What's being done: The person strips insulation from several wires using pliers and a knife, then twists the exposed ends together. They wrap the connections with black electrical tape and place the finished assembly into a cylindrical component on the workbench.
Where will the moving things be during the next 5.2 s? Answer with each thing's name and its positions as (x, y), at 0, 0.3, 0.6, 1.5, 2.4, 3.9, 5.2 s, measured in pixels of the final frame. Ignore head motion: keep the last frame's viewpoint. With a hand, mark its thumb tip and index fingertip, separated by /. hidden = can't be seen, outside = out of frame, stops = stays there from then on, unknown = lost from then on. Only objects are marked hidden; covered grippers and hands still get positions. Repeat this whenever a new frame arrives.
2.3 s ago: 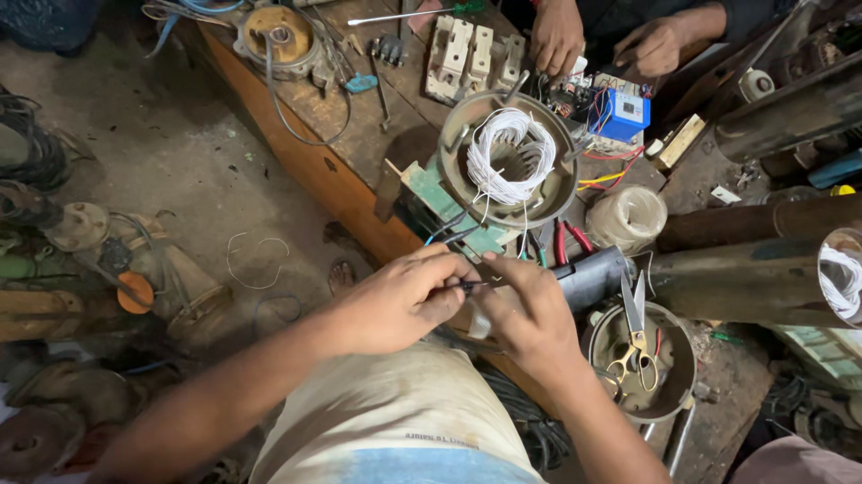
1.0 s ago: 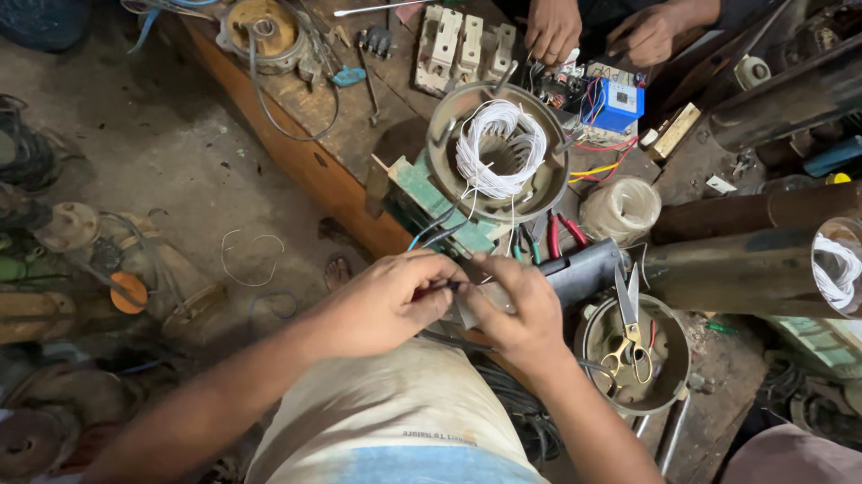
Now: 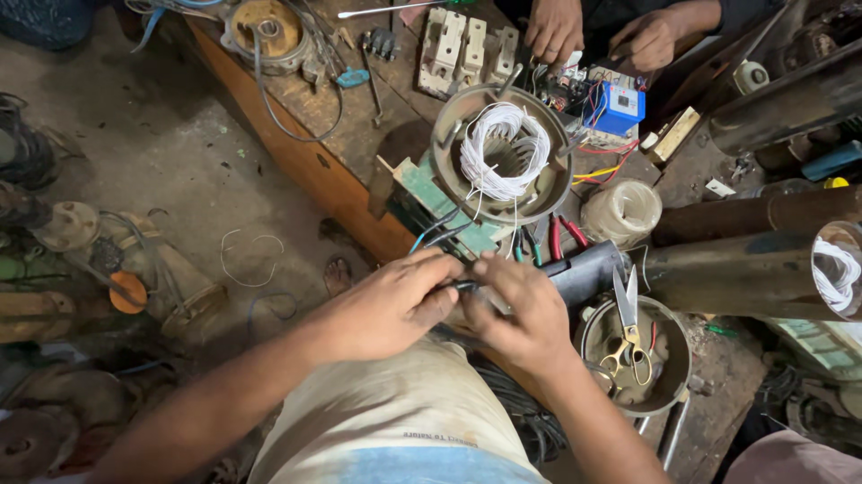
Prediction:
black cable with coloured wire ends: (455, 285) (456, 282) (446, 265) (440, 253) (437, 244) (451, 266) (439, 262)
black insulating tape strip: (485, 296) (482, 276) (458, 252) (458, 240) (459, 245) (471, 277) (467, 269)
white motor lead wire: (513, 242) (519, 227) hidden hidden hidden (504, 229) (503, 223)
left hand: (450, 297)/(456, 276) (457, 295)/(456, 281) (463, 303)/(460, 275) (458, 296)/(459, 274) (457, 288)/(452, 274) (455, 272)/(455, 255) (444, 270)/(444, 259)
right hand: (473, 301)/(475, 302) (505, 267)/(485, 248) (471, 245)/(469, 237) (472, 252)/(473, 241) (475, 243)/(471, 234) (489, 272)/(488, 273) (478, 269)/(480, 271)

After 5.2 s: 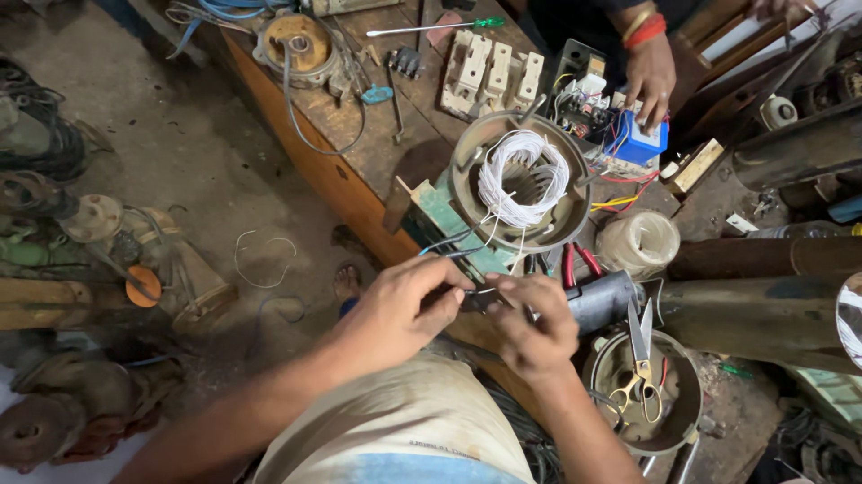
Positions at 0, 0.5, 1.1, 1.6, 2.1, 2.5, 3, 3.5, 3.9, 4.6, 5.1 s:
black cable with coloured wire ends: (451, 289) (456, 270) (461, 268) (450, 287) (443, 281) (437, 278) (445, 261) (444, 278) (455, 260) (447, 279) (459, 289)
black insulating tape strip: (478, 300) (473, 268) (479, 274) (488, 301) (473, 297) (459, 292) (462, 258) (468, 289) (470, 254) (483, 298) (466, 290)
white motor lead wire: (517, 255) hidden hidden (515, 249) (501, 243) (496, 241) (505, 242) (515, 243) hidden hidden (513, 261)
left hand: (455, 298)/(456, 287) (473, 304)/(471, 290) (459, 300)/(462, 285) (468, 297)/(460, 288) (447, 292)/(447, 283) (445, 290)/(446, 281) (451, 298)/(450, 282) (468, 290)/(479, 284) (458, 298)/(472, 265) (463, 287)/(463, 272) (482, 297)/(481, 279)
right hand: (490, 300)/(491, 303) (489, 281)/(491, 271) (482, 270)/(488, 262) (504, 295)/(503, 274) (482, 315)/(500, 295) (464, 305)/(474, 288) (472, 261)/(473, 252) (474, 292)/(483, 282) (478, 267)/(483, 255) (507, 284)/(497, 271) (521, 276)/(536, 260)

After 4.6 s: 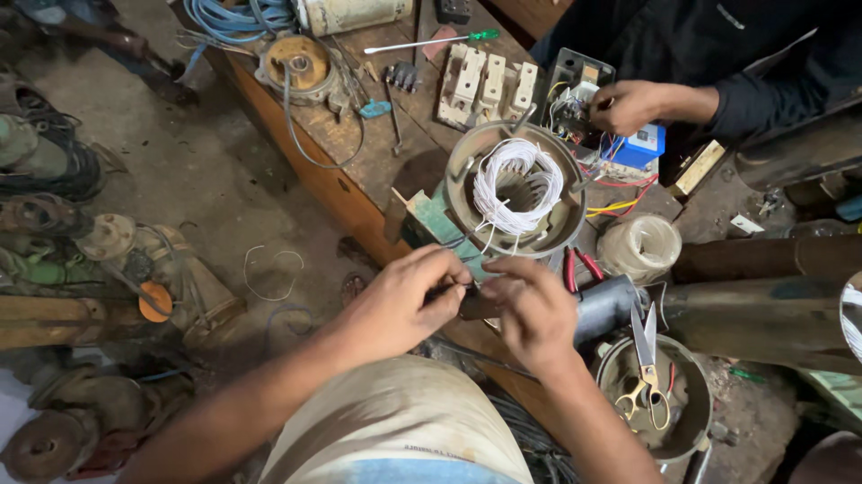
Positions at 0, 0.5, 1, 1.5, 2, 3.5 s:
black cable with coloured wire ends: (442, 288) (452, 297) (466, 297) (453, 300) (429, 316) (418, 310)
black insulating tape strip: (475, 305) (458, 298) (478, 300) (455, 303) (433, 307) hidden
black insulating tape strip: hidden hidden hidden hidden (524, 301) (475, 314)
white motor lead wire: hidden (507, 268) (504, 275) (493, 268) (479, 266) (479, 266)
left hand: (456, 295)/(457, 280) (475, 304)/(473, 287) (478, 293)/(469, 280) (475, 293)/(464, 284) (417, 342)/(418, 316) (426, 316)/(430, 310)
right hand: (501, 291)/(489, 278) (512, 283)/(526, 266) (477, 310)/(475, 314) (518, 355)/(522, 366) (522, 314)/(528, 303) (513, 350)/(497, 345)

